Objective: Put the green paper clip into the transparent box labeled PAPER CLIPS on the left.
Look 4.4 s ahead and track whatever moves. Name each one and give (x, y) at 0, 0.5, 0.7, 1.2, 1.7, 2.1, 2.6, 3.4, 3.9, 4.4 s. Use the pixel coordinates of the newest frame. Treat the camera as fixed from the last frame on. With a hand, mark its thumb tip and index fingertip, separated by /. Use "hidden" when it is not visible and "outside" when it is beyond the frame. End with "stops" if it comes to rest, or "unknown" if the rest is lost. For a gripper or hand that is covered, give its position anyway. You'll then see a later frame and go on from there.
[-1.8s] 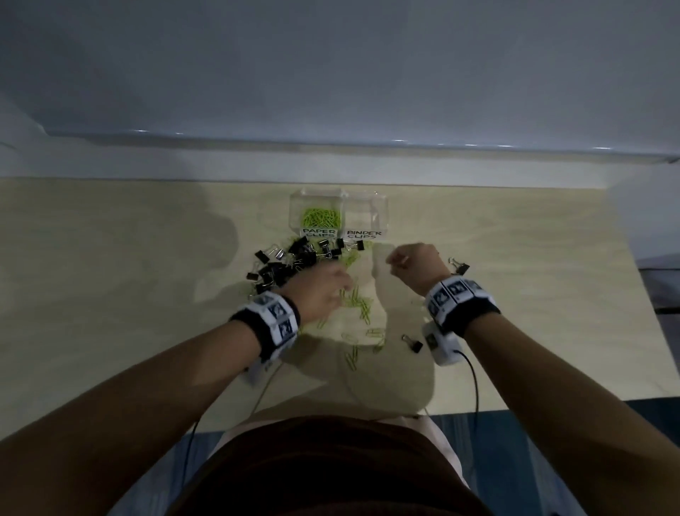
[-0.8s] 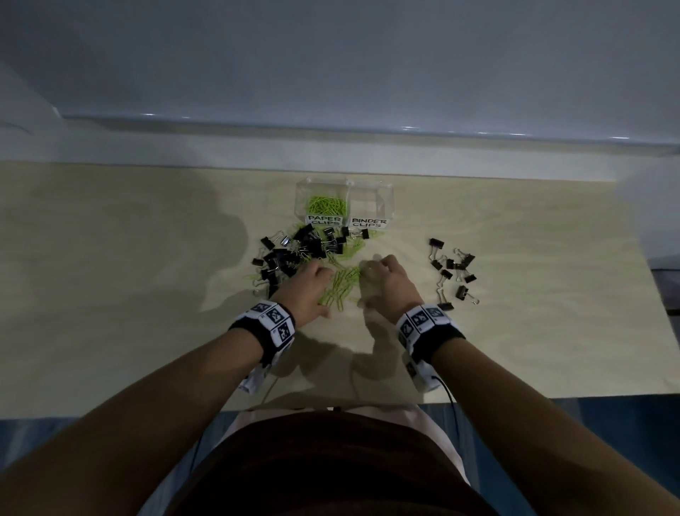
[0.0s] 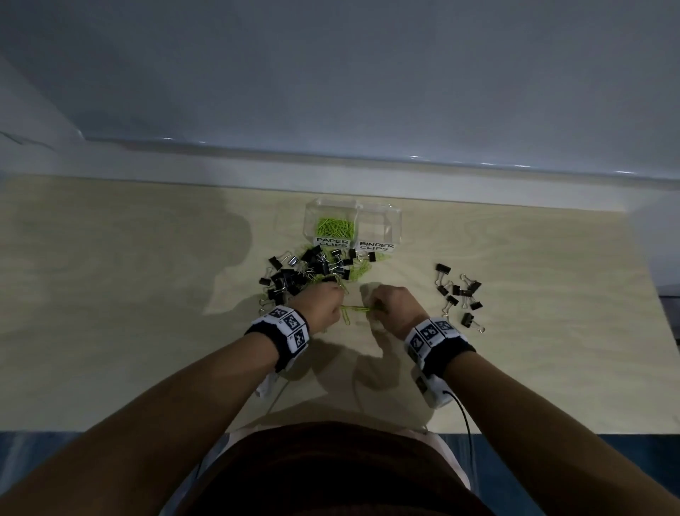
black binder clip: (372, 256) (372, 256) (372, 256) (372, 256) (372, 256) (372, 256) (372, 256) (375, 276) (425, 284) (426, 283)
bunch of green paper clips: (356, 309) (339, 221) (336, 216) hidden hidden hidden hidden hidden hidden hidden
left hand: (337, 307)/(336, 306) (327, 210)/(329, 213) (328, 212)/(329, 205) (326, 326)/(335, 298) (342, 315)/(340, 307) (335, 314)/(343, 305) (333, 211)/(333, 215) (345, 285)/(345, 271) (306, 265)/(294, 258) (319, 273)/(333, 258)
right hand: (375, 311)/(372, 309) (351, 220)/(349, 220) (346, 221)/(339, 205) (377, 347)/(375, 316) (364, 321)/(365, 309) (363, 321)/(358, 306) (353, 219)/(353, 218) (382, 284)/(369, 274) (422, 281)/(418, 277) (347, 277)/(337, 262)

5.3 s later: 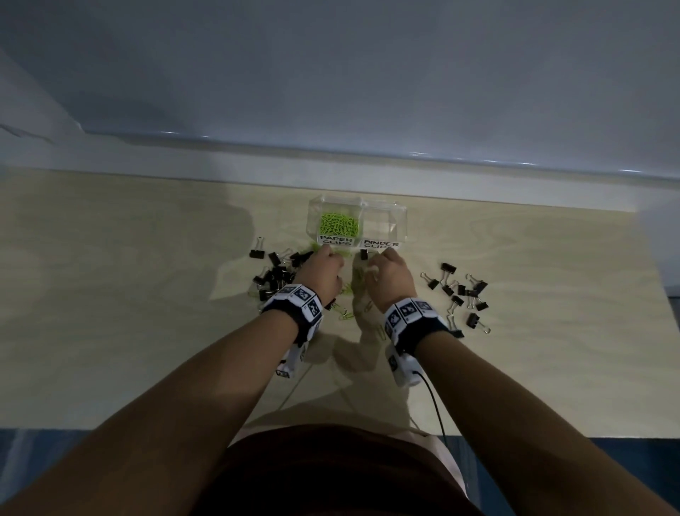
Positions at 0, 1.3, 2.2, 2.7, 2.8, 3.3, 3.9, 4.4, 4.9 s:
black binder clip: hidden hidden (329, 303) (329, 303) (329, 303) (332, 301) (374, 279) hidden hidden
left hand: (337, 276)/(338, 265) (318, 285)/(330, 277) (296, 284)/(298, 278) (321, 290)/(337, 278) (326, 292)/(335, 279) (311, 330)/(310, 314) (317, 278)/(320, 265) (337, 278)/(334, 271) (337, 287)/(342, 276)
right hand: (373, 271)/(371, 269) (434, 287)/(430, 277) (384, 283)/(386, 280) (419, 278)/(421, 275) (430, 280)/(435, 277) (325, 302)/(333, 287) (377, 282)/(379, 279) (403, 295)/(409, 280) (358, 292)/(354, 280)

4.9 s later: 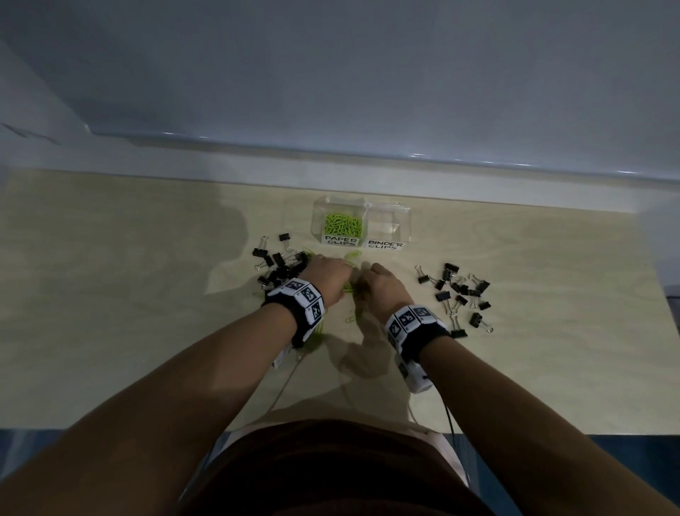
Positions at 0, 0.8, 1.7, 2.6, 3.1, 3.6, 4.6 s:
bunch of green paper clips: (352, 285) (347, 216) hidden hidden hidden hidden hidden
bunch of green paper clips: hidden hidden (353, 287) (367, 290) (346, 217) hidden hidden
left hand: (342, 287)/(347, 276) (337, 215)/(334, 211) (347, 284)/(343, 273) (341, 292)/(344, 289) (336, 225)/(338, 223) (354, 267)/(358, 253) (337, 313)/(350, 301)
right hand: (363, 292)/(359, 280) (362, 218)/(358, 211) (365, 312)/(357, 279) (378, 294)/(376, 291) (353, 218)/(348, 212) (390, 315)/(394, 288) (379, 321)/(376, 302)

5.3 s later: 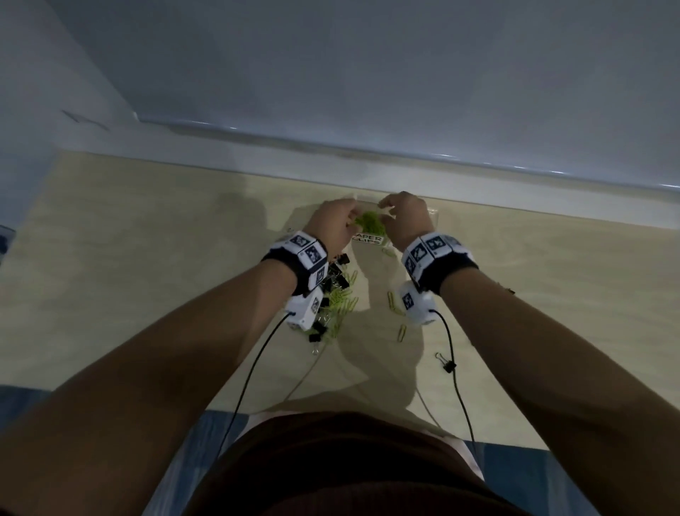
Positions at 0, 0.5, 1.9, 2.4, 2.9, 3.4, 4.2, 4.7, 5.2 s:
black binder clip: hidden hidden (346, 284) (412, 282) hidden hidden hidden hidden hidden
black binder clip: hidden hidden hidden (273, 275) (244, 250) stops
left hand: (358, 225)/(360, 215) (306, 327)/(306, 320) (311, 309)/(313, 299) (271, 280)/(271, 270) (326, 299)/(325, 289) (322, 293)/(321, 282) (263, 290)/(266, 277) (283, 299)/(292, 283) (308, 307)/(303, 288)
right hand: (386, 216)/(380, 208) (314, 346)/(316, 340) (347, 293)/(341, 280) (410, 288)/(409, 277) (380, 290)/(375, 280) (346, 278)/(329, 266) (432, 283)/(435, 268) (318, 280)/(313, 258) (338, 273)/(339, 270)

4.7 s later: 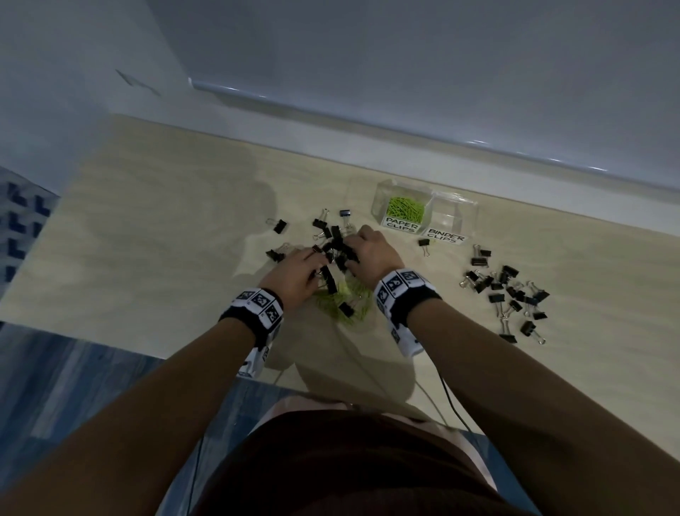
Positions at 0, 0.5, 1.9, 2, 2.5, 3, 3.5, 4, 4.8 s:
left hand: (314, 276)/(324, 262) (337, 287)/(334, 268) (286, 265)/(292, 261) (300, 276)/(303, 268) (319, 276)/(314, 272) (338, 264)/(336, 252) (318, 249)/(310, 238) (353, 260)/(366, 235) (349, 248)/(347, 234)
right hand: (350, 262)/(347, 240) (371, 256)/(374, 253) (458, 268)/(454, 264) (444, 264)/(437, 249) (388, 277)/(374, 262) (349, 272)/(351, 258) (476, 260)/(479, 263) (385, 266)/(381, 256) (369, 256)/(362, 249)

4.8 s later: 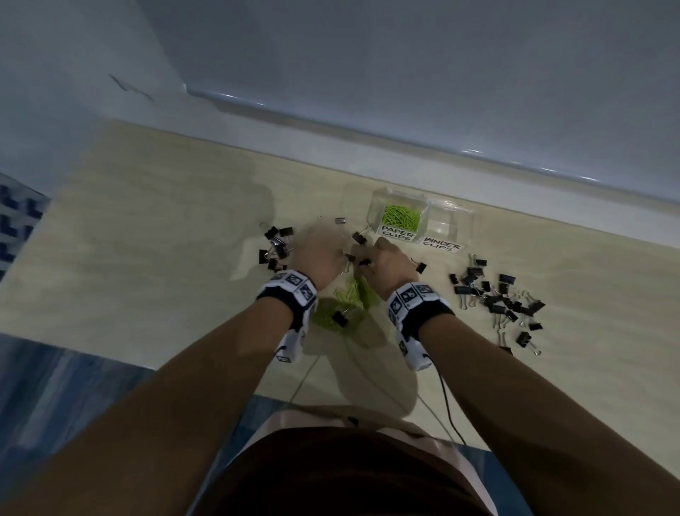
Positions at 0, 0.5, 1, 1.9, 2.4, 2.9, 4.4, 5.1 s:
bunch of green paper clips: (350, 299) (350, 299) (350, 299) (350, 299) (337, 306) (374, 304) stops
left hand: (344, 256)/(342, 242) (288, 248)/(291, 244) (315, 268)/(320, 261) (300, 290)/(302, 289) (317, 299)/(324, 284) (356, 257)/(388, 243) (344, 314)/(345, 297) (344, 312)/(350, 297)
right hand: (364, 264)/(357, 257) (366, 241)/(357, 234) (359, 261)/(353, 262) (361, 276)/(356, 265) (353, 292)/(338, 275) (385, 292)/(371, 261) (403, 325)/(408, 298) (371, 316)/(379, 278)

